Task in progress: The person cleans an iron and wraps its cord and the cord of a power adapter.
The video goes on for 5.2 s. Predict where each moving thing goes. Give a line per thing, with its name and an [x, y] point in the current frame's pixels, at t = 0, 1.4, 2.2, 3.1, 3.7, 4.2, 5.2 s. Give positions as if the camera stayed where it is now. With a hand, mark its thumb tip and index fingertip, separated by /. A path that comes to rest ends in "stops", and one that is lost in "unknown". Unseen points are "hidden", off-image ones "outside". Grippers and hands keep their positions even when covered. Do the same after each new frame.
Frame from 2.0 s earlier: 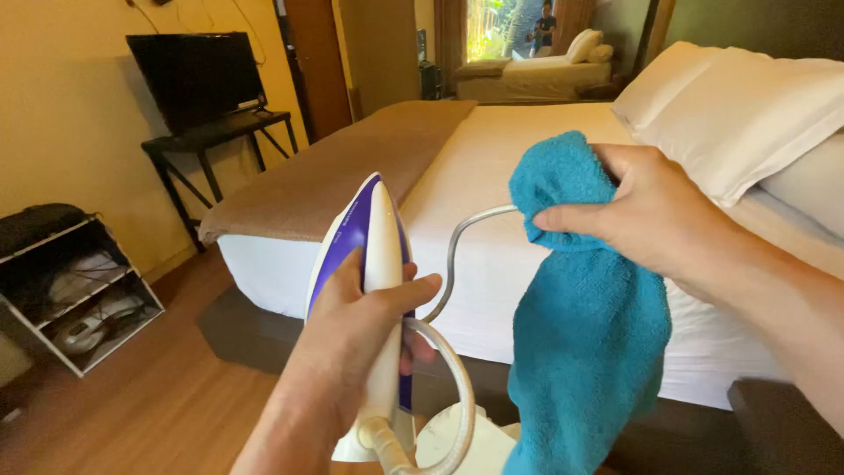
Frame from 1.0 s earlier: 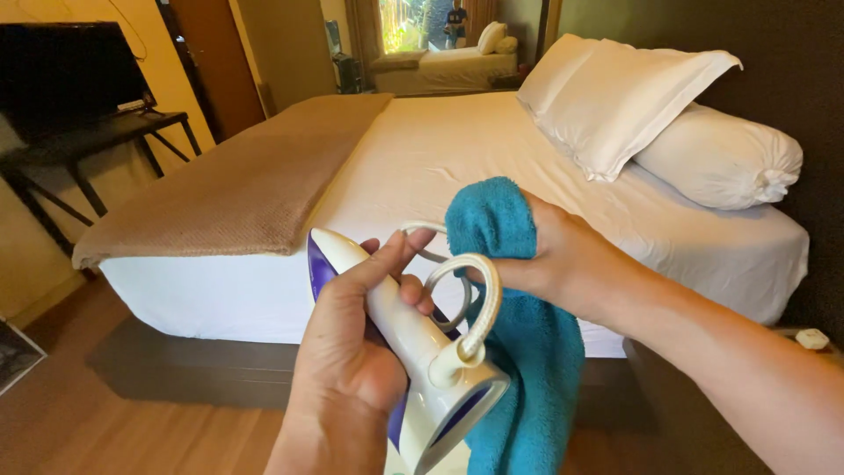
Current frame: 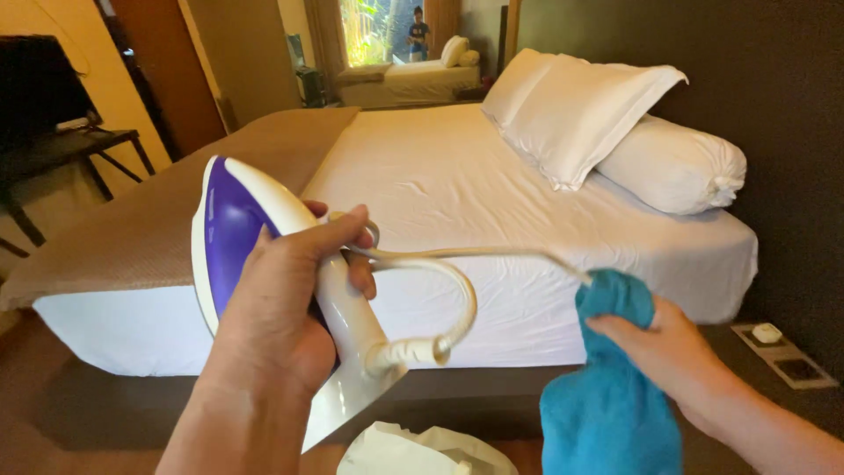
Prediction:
white and purple corded iron: [297, 284] [435, 186] [399, 233] [412, 232] [444, 211] [418, 255] [551, 164]
teal cleaning cloth: [609, 383] outside [540, 457] outside outside [546, 444] outside
left hand: [349, 208]/[319, 210] [454, 107]/[466, 131] [440, 143]/[452, 222] [422, 218]/[440, 235] [458, 149]/[499, 216] [426, 220]/[480, 240] [571, 116]/[587, 106]
right hand: [585, 330]/[587, 325] [563, 386]/[615, 393] [468, 262]/[502, 252] [499, 355]/[552, 354] [509, 341]/[550, 300] [500, 253]/[518, 245] outside

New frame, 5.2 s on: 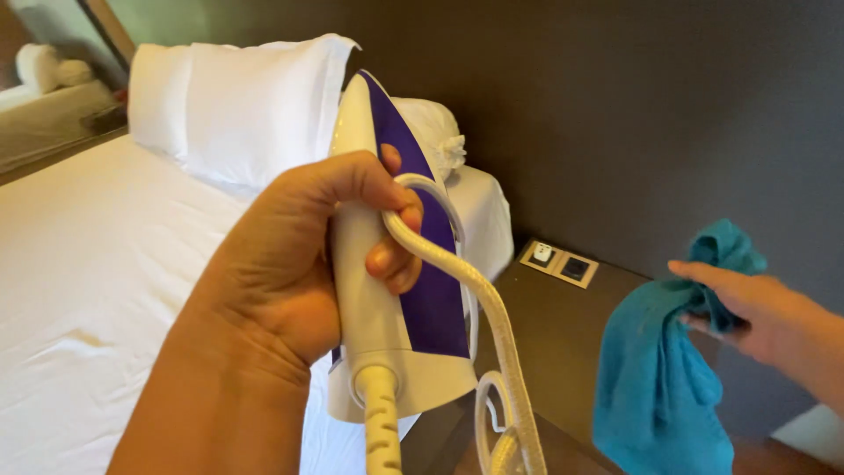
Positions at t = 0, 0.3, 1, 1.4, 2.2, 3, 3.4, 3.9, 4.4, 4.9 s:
white and purple corded iron: [392, 264] [421, 255] [114, 442] outside hidden hidden outside hidden hidden outside
teal cleaning cloth: [666, 356] [617, 409] stops
left hand: [388, 191]/[387, 161] [402, 190]/[402, 157] outside/[50, 262] outside unknown
right hand: [673, 269]/[687, 285] [587, 332]/[591, 308] outside unknown

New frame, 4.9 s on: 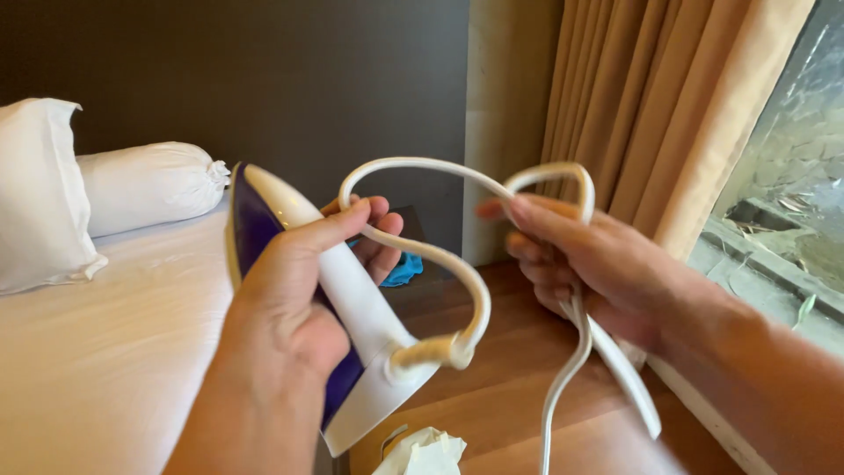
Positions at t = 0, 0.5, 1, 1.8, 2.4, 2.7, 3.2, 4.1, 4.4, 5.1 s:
white and purple corded iron: [336, 303] [357, 274] [373, 261] [370, 272] [339, 280] [304, 270] [291, 283] [545, 263] [565, 267] [436, 291]
left hand: [365, 204]/[356, 197] [373, 168]/[380, 174] [356, 151]/[382, 139] [377, 154]/[382, 150] [287, 131]/[302, 173] [277, 122]/[262, 154] [308, 154]/[289, 173] [691, 221]/[660, 223] [748, 261]/[671, 248] [464, 186]/[452, 208]
right hand: [522, 203]/[490, 221] [431, 177]/[423, 234] [382, 190]/[439, 255] [419, 200]/[461, 272] [523, 230]/[501, 279] [562, 192]/[542, 265] [556, 260]/[527, 289] [711, 272]/[683, 269] [703, 293]/[681, 283] [560, 181]/[568, 167]

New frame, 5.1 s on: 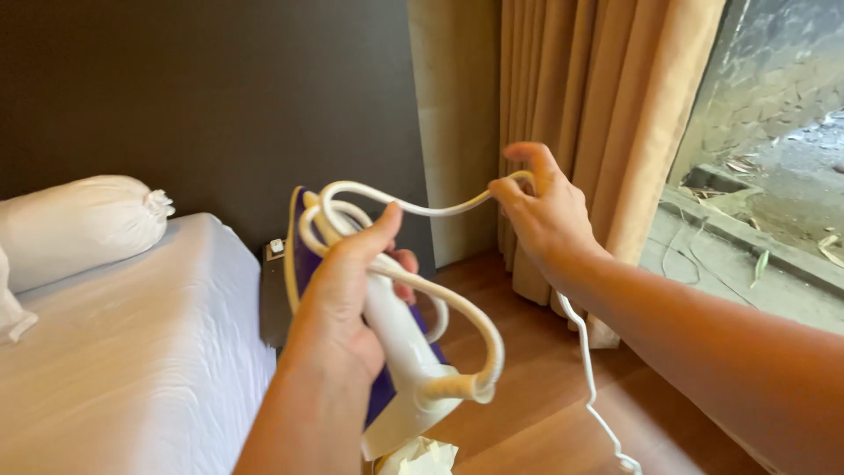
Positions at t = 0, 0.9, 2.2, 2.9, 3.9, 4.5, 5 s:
white and purple corded iron: [376, 323] [363, 319] [361, 333] [389, 342] [351, 364] [263, 335] [222, 341]
left hand: [394, 206]/[387, 229] [270, 216]/[322, 234] [388, 213]/[378, 223] [426, 263]/[434, 266] [344, 223]/[340, 237] [237, 220]/[227, 223] [186, 224]/[190, 223]
right hand: [503, 183]/[511, 167] [452, 289]/[441, 307] [458, 178]/[423, 177] [446, 161]/[414, 133] [382, 295]/[373, 286] [485, 357]/[467, 357] [541, 279]/[533, 300]

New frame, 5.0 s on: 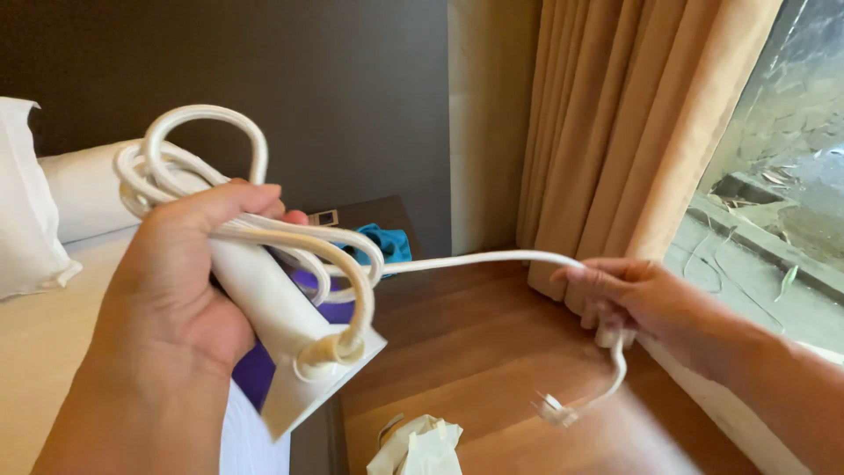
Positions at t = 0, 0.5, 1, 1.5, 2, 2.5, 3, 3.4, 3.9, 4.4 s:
white and purple corded iron: [270, 297] [356, 292] [406, 278] [337, 292] [421, 303] [374, 292] [392, 300] [403, 308] [363, 293] [370, 295]
left hand: [249, 180]/[250, 182] [416, 219]/[397, 198] [481, 178]/[473, 156] [312, 143]/[314, 163] [387, 129]/[403, 177] [383, 130]/[380, 165] [348, 124]/[412, 170] [421, 176]/[418, 180] [405, 217]/[360, 185] [454, 232]/[444, 227]
right hand: [572, 273]/[561, 294] [480, 159]/[453, 171] [428, 99]/[401, 94] [530, 188]/[490, 201] [469, 151]/[445, 183] [427, 216]/[425, 282] [402, 260]/[395, 258] [402, 269]/[418, 290] [470, 210]/[455, 248] [451, 195]/[438, 221]

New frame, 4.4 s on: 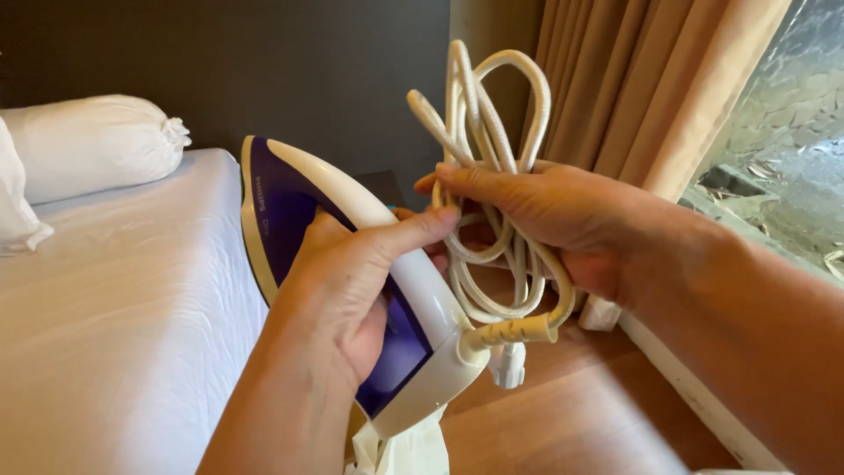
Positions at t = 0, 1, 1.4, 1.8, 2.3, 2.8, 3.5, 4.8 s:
left hand: [451, 211]/[438, 206] outside unknown
right hand: [446, 171]/[432, 199] [284, 327]/[296, 360] outside outside unknown

